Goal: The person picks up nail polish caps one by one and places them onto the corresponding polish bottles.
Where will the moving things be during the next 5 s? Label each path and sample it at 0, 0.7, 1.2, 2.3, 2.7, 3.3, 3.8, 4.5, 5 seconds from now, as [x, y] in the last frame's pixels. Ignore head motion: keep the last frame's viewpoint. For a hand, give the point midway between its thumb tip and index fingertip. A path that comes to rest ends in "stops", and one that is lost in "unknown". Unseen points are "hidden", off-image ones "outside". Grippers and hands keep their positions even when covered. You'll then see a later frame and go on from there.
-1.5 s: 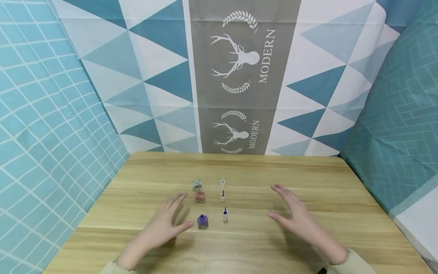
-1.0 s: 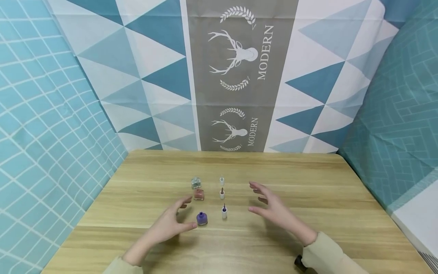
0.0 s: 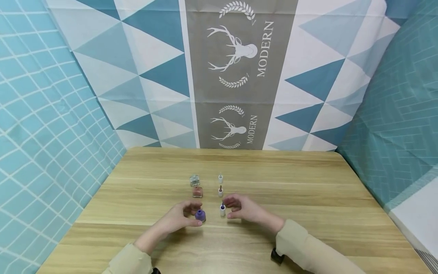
purple nail polish bottle: [201, 216] [201, 215] [201, 215] [203, 209] [206, 203] [215, 187] [220, 178] [233, 181] [239, 189]
white cap with purple brush: [222, 210] [223, 209] [223, 208] [254, 192] [262, 181] [268, 170] [275, 158] [273, 162] [268, 172]
left hand: [197, 216] [198, 220] [198, 220] [200, 214] [203, 207] [212, 190] [216, 181] [231, 184] [236, 192]
right hand: [221, 211] [217, 214] [217, 215] [249, 199] [258, 188] [266, 174] [274, 163] [272, 165] [266, 174]

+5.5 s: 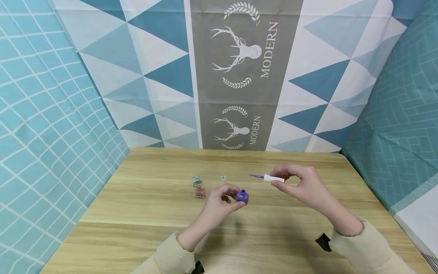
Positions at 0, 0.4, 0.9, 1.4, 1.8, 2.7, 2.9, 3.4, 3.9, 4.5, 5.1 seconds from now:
purple nail polish bottle: [242, 197] [242, 200] [244, 200] [244, 200] [244, 201] [248, 203] [249, 202] [250, 202] [250, 200] [252, 196] [251, 195]
white cap with purple brush: [272, 179] [271, 182] [269, 186] [268, 188] [267, 189] [264, 191] [262, 190] [257, 189] [255, 188] [255, 182] [254, 182]
left hand: [240, 199] [240, 202] [241, 203] [242, 204] [243, 203] [247, 205] [248, 205] [249, 204] [249, 201] [250, 197] [250, 196]
right hand: [269, 181] [268, 184] [265, 189] [263, 191] [262, 192] [259, 194] [257, 192] [254, 191] [251, 190] [250, 185] [248, 184]

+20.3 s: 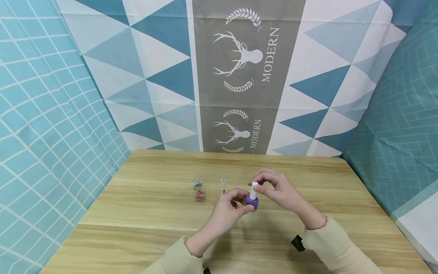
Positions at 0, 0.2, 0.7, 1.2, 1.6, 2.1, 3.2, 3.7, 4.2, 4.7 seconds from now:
purple nail polish bottle: [252, 202] [252, 202] [252, 203] [252, 203] [250, 203] [251, 204] [252, 204] [252, 201] [251, 200] [256, 192]
white cap with purple brush: [254, 190] [254, 190] [255, 190] [255, 190] [252, 190] [253, 192] [254, 190] [253, 188] [253, 187] [259, 180]
left hand: [250, 203] [250, 203] [250, 204] [250, 204] [249, 204] [249, 204] [250, 204] [250, 202] [250, 201] [245, 192]
right hand: [249, 188] [249, 189] [251, 190] [251, 192] [247, 187] [248, 190] [250, 192] [250, 189] [249, 188] [255, 178]

